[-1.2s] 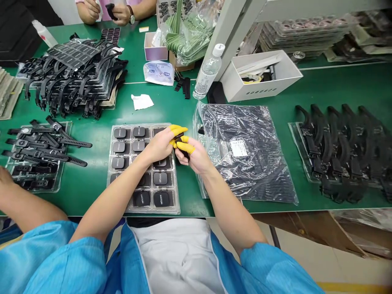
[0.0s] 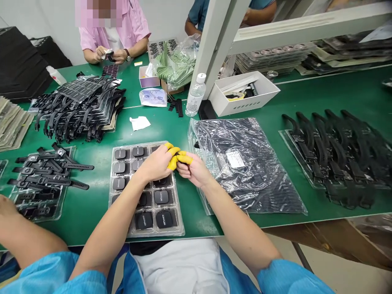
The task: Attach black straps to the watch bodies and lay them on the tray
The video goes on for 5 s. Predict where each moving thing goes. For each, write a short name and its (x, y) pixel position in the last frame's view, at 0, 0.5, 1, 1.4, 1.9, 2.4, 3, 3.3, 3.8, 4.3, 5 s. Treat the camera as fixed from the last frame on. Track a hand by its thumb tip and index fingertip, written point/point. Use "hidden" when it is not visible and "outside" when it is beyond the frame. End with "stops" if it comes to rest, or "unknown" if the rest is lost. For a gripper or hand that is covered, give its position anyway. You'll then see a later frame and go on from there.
black watch body: (175, 155) (160, 148) (157, 149) stops
black watch body: (138, 151) hidden hidden hidden hidden (137, 150) (162, 147) (168, 149) (172, 153) stops
black watch strap: (183, 163) (173, 154) (169, 156) (169, 156) (174, 155) stops
black watch strap: hidden hidden hidden hidden hidden (200, 144) (178, 157) (179, 154) (184, 177) stops
left hand: (173, 159)/(180, 153) (148, 149)/(157, 145) (143, 148)/(155, 147) (140, 145)/(150, 143) (142, 145)/(141, 145) (137, 151)/(138, 150) (168, 148)/(165, 146) (169, 153)/(170, 146) (166, 159)/(180, 148) (168, 156)/(180, 148) (170, 159)/(179, 150)
right hand: (175, 156)/(182, 159) (172, 160)/(171, 160) (174, 163)/(176, 166) (176, 161)/(178, 167) (191, 150)/(189, 147) (203, 147)/(198, 144) (193, 159)/(189, 161) (175, 157)/(181, 149) (175, 160)/(173, 164) (177, 158)/(177, 164) (177, 156)/(180, 166)

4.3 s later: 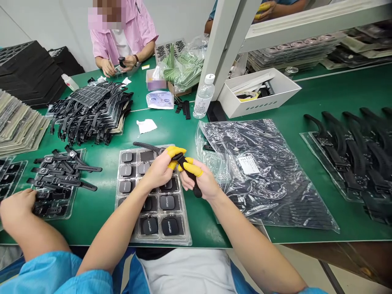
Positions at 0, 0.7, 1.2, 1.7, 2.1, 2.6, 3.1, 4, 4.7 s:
black watch body: (178, 157) (178, 159) (154, 145) (179, 161) (182, 159) (182, 162) (162, 152) (144, 155) (144, 155)
black watch body: (127, 157) (127, 157) (127, 157) (127, 157) (127, 157) (127, 157) (127, 155) (126, 152) (130, 147)
black watch strap: (192, 181) (191, 180) (179, 171) (186, 174) (189, 169) (189, 168) (178, 157) (161, 158) (161, 158)
left hand: (174, 160)/(186, 152) (176, 163)/(185, 154) (159, 145)/(157, 143) (174, 165)/(189, 154) (176, 163)/(190, 152) (179, 165)/(189, 157) (147, 153)/(152, 151) (128, 153)/(129, 152) (136, 149)/(133, 151)
right hand: (183, 163)/(183, 169) (184, 161)/(186, 171) (179, 164)/(178, 175) (178, 166)/(180, 171) (184, 161)/(187, 166) (182, 161)/(188, 166) (185, 160)/(183, 163) (204, 153)/(205, 151) unknown

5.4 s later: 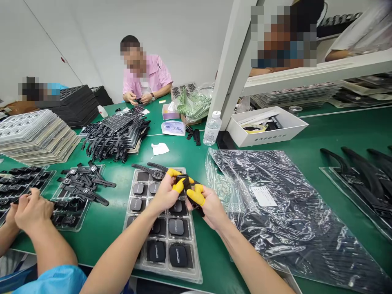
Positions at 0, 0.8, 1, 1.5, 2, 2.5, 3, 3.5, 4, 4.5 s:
black watch body: (182, 180) (185, 183) (185, 183) (187, 184) (179, 181) (184, 181) (183, 179) (186, 187) stops
left hand: (187, 180)/(183, 179) (179, 188)/(193, 179) (180, 187)/(193, 178) (186, 190)/(195, 181) (186, 182)/(184, 179) (181, 184)/(187, 174) (179, 184)/(190, 176) (180, 188)/(194, 181) stops
right hand: (187, 189)/(196, 200) (190, 186)/(189, 195) (191, 185)/(191, 196) (193, 184)/(195, 196) (191, 184)/(191, 196) (189, 185)/(190, 193) (191, 185)/(193, 192) (186, 190)/(189, 197) stops

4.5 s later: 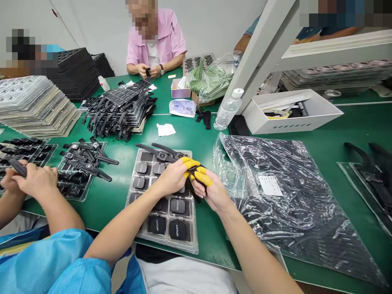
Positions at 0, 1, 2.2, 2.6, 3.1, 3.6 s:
black watch body: (192, 170) (196, 170) (144, 155) stops
black watch strap: (200, 183) (201, 177) (160, 160) stops
clear plastic bag of black straps: (282, 196) (282, 196) (282, 196) (282, 196) (264, 186) (277, 191)
left hand: (184, 173)/(200, 166) (191, 175)/(202, 166) (139, 152)/(138, 151) (128, 144)/(129, 143) (129, 147)/(129, 146) (131, 148)/(131, 146)
right hand: (194, 171)/(195, 179) (196, 169)/(199, 177) (207, 165)/(215, 156) (214, 165)/(226, 155) (228, 165)/(226, 139) (232, 159)/(227, 152)

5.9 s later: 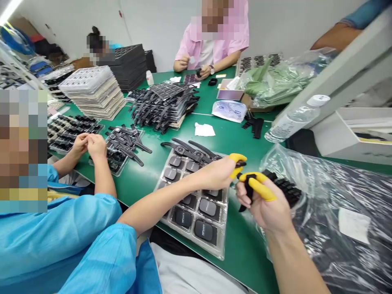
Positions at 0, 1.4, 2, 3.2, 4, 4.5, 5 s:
black watch body: hidden (238, 163) (231, 161) (240, 176) (217, 170) stops
black watch body: hidden hidden hidden hidden hidden (192, 163) (196, 155)
black watch strap: (248, 190) (254, 196) (244, 186) (247, 186) (234, 179) (232, 181) (232, 181)
black watch strap: hidden hidden hidden hidden hidden (268, 173) (291, 185)
right hand: (251, 176)/(243, 179) (252, 171)/(243, 183) (249, 174)/(244, 177) (242, 175)/(242, 181) (242, 182)/(236, 180) (264, 172)/(272, 171) (292, 170)/(288, 172)

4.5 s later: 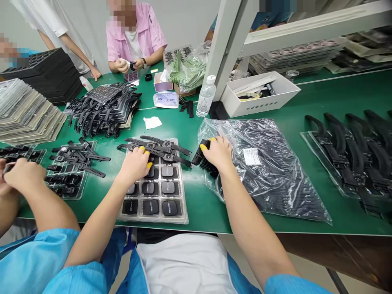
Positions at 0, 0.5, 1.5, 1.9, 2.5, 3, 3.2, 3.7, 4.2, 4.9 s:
black watch body: (149, 159) (146, 151) (175, 160) (173, 159) (139, 147) (176, 163) stops
black watch strap: (205, 145) (209, 149) (186, 172) (185, 172) (170, 162) (185, 175) (185, 171) stops
left hand: (148, 163)/(146, 161) (150, 156)/(149, 154) (173, 166)/(180, 155) (174, 165)/(179, 154) (141, 140)/(136, 144) (172, 166)/(184, 156) (170, 167)/(183, 156) (169, 169)/(182, 157) (170, 168)/(181, 157) (175, 170)/(181, 159)
right hand: (203, 145)/(208, 143) (204, 139)/(207, 141) (176, 162)/(183, 168) (177, 159)/(180, 167) (177, 165)/(181, 175) (173, 166)/(179, 173) (175, 162)/(182, 170) stops

